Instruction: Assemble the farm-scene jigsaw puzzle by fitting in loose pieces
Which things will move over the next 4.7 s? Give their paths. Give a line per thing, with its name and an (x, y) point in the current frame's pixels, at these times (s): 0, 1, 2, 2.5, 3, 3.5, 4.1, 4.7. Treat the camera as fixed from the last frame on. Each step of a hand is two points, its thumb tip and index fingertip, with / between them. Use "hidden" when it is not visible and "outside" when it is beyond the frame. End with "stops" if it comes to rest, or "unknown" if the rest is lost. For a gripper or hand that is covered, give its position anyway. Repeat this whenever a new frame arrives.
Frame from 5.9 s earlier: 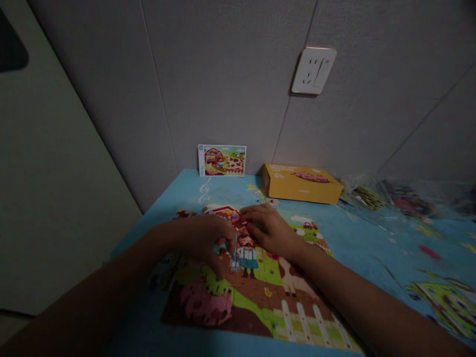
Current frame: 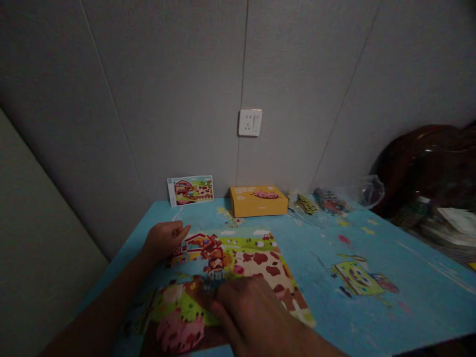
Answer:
red and purple puzzle piece: hidden hidden hidden hidden hidden hidden (202, 249) (176, 272)
left hand: (189, 228)/(176, 239) (190, 222)/(183, 232) (180, 218)/(175, 224) (173, 261)/(161, 243) (162, 268)/(155, 262) (163, 263)/(152, 255) (204, 232)/(197, 250) (180, 275)/(170, 270)
right hand: (219, 318)/(218, 317) (192, 308)/(193, 306) (193, 294)/(208, 299) (210, 248)/(220, 267) (210, 246)/(218, 265) (209, 248)/(218, 266) (208, 250)/(212, 258) (209, 247)/(211, 256)

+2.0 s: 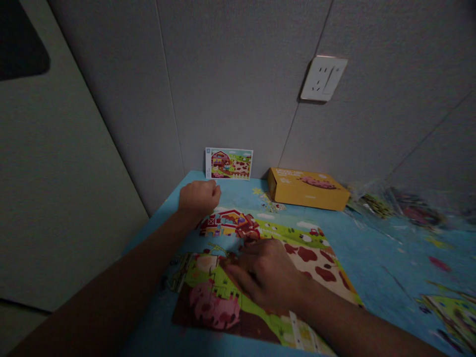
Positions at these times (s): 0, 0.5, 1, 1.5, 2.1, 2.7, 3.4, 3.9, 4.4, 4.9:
red and purple puzzle piece: hidden hidden hidden hidden (239, 224) (210, 240) stops
left hand: (217, 187)/(210, 193) (207, 229)/(195, 209) (196, 233)/(190, 226) (197, 228)/(187, 218) (247, 206)/(235, 224) (216, 245)/(204, 237) (217, 240)/(200, 238) (213, 238)/(202, 230) (211, 240)/(204, 236) (215, 227)/(210, 218)
right hand: (230, 269)/(244, 279) (250, 225)/(258, 248) (250, 224)/(256, 246) (249, 225)/(256, 246) (248, 226)/(250, 237) (248, 224)/(248, 234) (247, 226)/(248, 237) stops

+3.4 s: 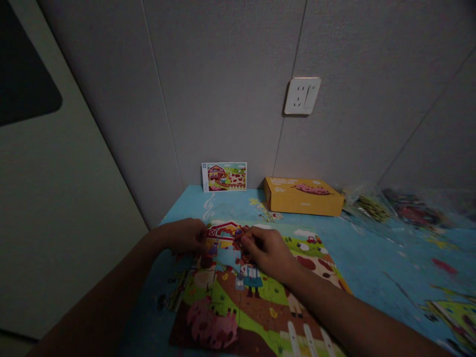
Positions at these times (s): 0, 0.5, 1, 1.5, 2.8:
left hand: (214, 254)/(198, 253) (211, 252)/(200, 245) (209, 254)/(202, 251) (213, 241)/(208, 232) (205, 223)/(210, 221)

